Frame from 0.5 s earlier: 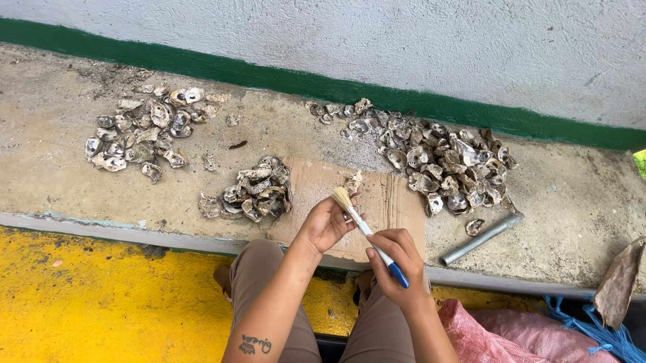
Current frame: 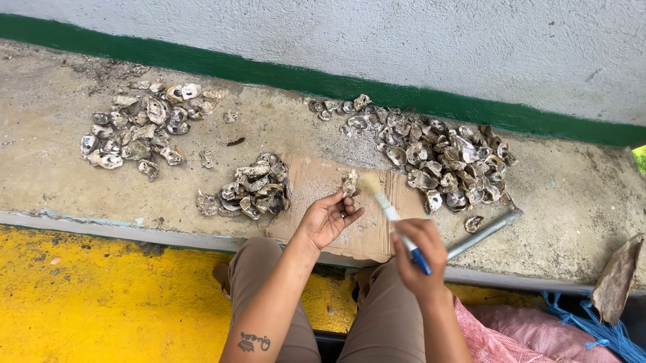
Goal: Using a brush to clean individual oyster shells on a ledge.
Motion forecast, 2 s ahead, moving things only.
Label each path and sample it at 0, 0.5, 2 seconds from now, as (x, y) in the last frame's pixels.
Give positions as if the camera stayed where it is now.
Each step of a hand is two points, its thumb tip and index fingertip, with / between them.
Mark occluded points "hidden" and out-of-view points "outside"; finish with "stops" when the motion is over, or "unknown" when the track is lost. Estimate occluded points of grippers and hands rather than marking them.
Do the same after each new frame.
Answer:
blue and white paintbrush: (396, 221) (380, 225) (359, 237)
left hand: (341, 192)/(353, 194) (335, 183)/(348, 189) (339, 173)/(349, 183)
right hand: (393, 232)/(395, 225) (375, 238)/(377, 228) (356, 261)/(354, 242)

